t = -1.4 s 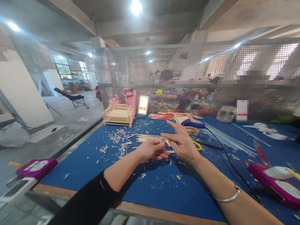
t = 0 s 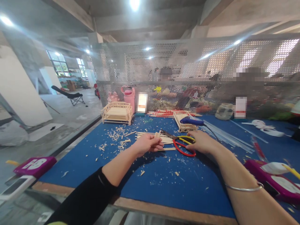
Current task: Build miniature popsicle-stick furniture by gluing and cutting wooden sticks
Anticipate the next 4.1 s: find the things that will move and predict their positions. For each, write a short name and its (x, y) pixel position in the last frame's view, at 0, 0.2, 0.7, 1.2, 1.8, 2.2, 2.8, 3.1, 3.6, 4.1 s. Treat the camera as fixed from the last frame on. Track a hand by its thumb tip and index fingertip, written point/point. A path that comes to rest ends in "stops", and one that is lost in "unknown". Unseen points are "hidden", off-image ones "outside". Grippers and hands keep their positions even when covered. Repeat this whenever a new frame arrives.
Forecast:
blue-handled cutting pliers: hidden hidden hidden (198, 130) (172, 126) (183, 124) (171, 135) (171, 137) (169, 137) (166, 137)
left hand: (160, 138)/(162, 142) (159, 137)/(160, 140) (159, 137)/(159, 140) (161, 134)/(160, 140) (168, 138)/(165, 147) (165, 132)/(165, 137) (160, 135)/(162, 138) (162, 135)/(162, 139) (163, 138)/(164, 142) (160, 137)/(158, 143)
right hand: (187, 148)/(186, 140) (188, 148)/(184, 144) (200, 157)/(201, 154) (200, 128)/(198, 129) (175, 144)/(167, 130) (183, 141)/(169, 125) (181, 145)/(169, 134) (179, 146)/(168, 135) (177, 146)/(167, 138) (172, 144)/(165, 141)

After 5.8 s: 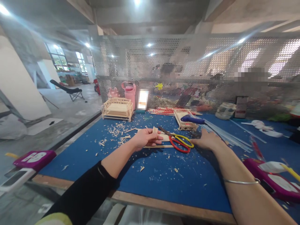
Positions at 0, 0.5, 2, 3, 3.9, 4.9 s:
bunch of short wooden sticks: (155, 131) (165, 140) (146, 123) hidden hidden (162, 133)
blue-handled cutting pliers: (198, 133) (207, 139) stops
red and yellow scissors: (179, 141) hidden (177, 140) (170, 125) stops
bunch of long wooden sticks: (162, 137) (162, 137) (162, 137) (154, 134) (160, 134) (159, 137)
left hand: (160, 134)/(161, 134) (170, 143)/(168, 148) (150, 125)/(149, 130) (155, 133)/(154, 141) (162, 134)/(160, 138) (162, 134)/(159, 142)
right hand: (189, 136)/(199, 131) (162, 138)/(162, 140) (183, 146)/(181, 142) (160, 132)/(159, 128) (185, 129)/(182, 131) (166, 133)/(159, 129)

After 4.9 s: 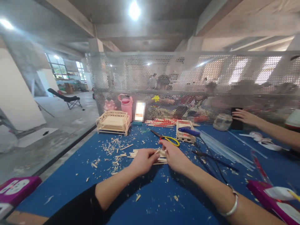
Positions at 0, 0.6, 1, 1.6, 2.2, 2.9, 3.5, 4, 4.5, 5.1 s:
bunch of short wooden sticks: (160, 153) (163, 165) (161, 181) stops
bunch of long wooden sticks: (157, 156) (156, 158) (156, 156) (153, 156) (151, 155) (156, 157) (156, 154) (163, 157) (163, 157) (157, 159)
left hand: (160, 154)/(158, 162) (155, 159)/(155, 160) (144, 150)/(144, 149) (136, 156)/(137, 155) (137, 155)/(139, 152) (142, 167)/(144, 166) (134, 153)/(135, 153) (159, 161)/(156, 148) (159, 166)/(159, 155) (136, 160)/(137, 157)
right hand: (165, 152)/(157, 146) (159, 160)/(162, 165) (156, 177)/(157, 173) (171, 164)/(171, 167) (159, 164)/(162, 166) (171, 160)/(170, 163) (183, 156)/(178, 153) (176, 151)/(169, 148) (173, 148)/(171, 148) (175, 158)/(177, 160)

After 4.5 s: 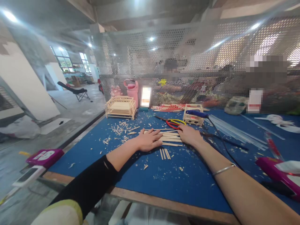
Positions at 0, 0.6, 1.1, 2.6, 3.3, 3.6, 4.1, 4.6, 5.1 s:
bunch of long wooden sticks: (168, 136) (161, 137) stops
long wooden stick: hidden hidden hidden (153, 126) (158, 124) (150, 122) (146, 122) (143, 121) (143, 121)
left hand: (164, 143)/(164, 135) (142, 138)/(142, 136) (147, 135)/(147, 135) (137, 129)/(137, 131) (146, 141)/(146, 141) (142, 131)/(142, 131) (160, 130)/(155, 129) (150, 135)/(148, 136) (160, 152)/(161, 152)
right hand: (178, 129)/(176, 130) (180, 137)/(182, 139) (175, 134)/(175, 133) (184, 136)/(183, 139) (188, 132)/(189, 136) (187, 133)/(188, 136) (176, 143)/(178, 147) (178, 145)/(179, 149) (183, 149)/(184, 149)

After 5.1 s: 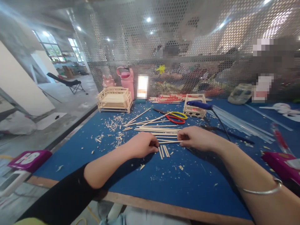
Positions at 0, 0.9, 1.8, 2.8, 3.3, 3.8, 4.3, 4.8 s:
medium wooden stick: (168, 142) (168, 142) (157, 140) (160, 142) (166, 139) (166, 139) (166, 139) (170, 142)
short wooden stick: (160, 153) (158, 153) (152, 146) (148, 143) (147, 146) stops
short wooden stick: hidden hidden hidden hidden hidden hidden (175, 154) (183, 153)
left hand: (157, 149)/(158, 149) (162, 161)/(160, 154) (151, 149)/(146, 150) (148, 146)/(149, 139) (153, 132)/(152, 135) (152, 135)/(152, 137) (155, 136)/(155, 137) (161, 144)/(161, 147)
right hand: (182, 145)/(183, 145) (184, 136)/(178, 138) (168, 143)/(166, 148) (170, 143)/(169, 149) (196, 123)/(189, 119) (194, 133)/(191, 137) (184, 154)/(187, 161) (188, 158)/(193, 167)

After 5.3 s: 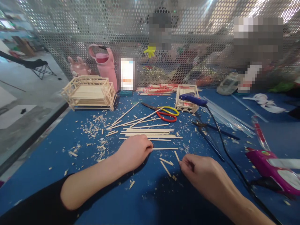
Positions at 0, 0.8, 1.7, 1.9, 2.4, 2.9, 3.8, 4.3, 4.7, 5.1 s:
blue hot glue gun: (193, 99) (193, 99) (193, 99) (193, 99) (193, 99) (193, 99) (193, 99) (186, 98) (180, 106) (171, 120)
medium wooden stick: (163, 149) (162, 148) (153, 152) (153, 152) (148, 150) (150, 150) (157, 150) stops
left hand: (151, 149)/(151, 153) (151, 148)/(151, 151) (132, 146)/(134, 147) (136, 145)/(136, 147) (135, 147)/(136, 140) (138, 151)/(139, 140) (131, 146)/(138, 139) (130, 145)/(132, 143) (140, 159)/(133, 162) (140, 156)/(137, 158)
right hand: (183, 161)/(190, 173) (179, 156)/(187, 169) (186, 145)/(179, 145) (164, 148)/(163, 153) (158, 148)/(155, 151) (158, 148)/(156, 152) (180, 127)/(178, 130) (187, 105)/(187, 99) unknown

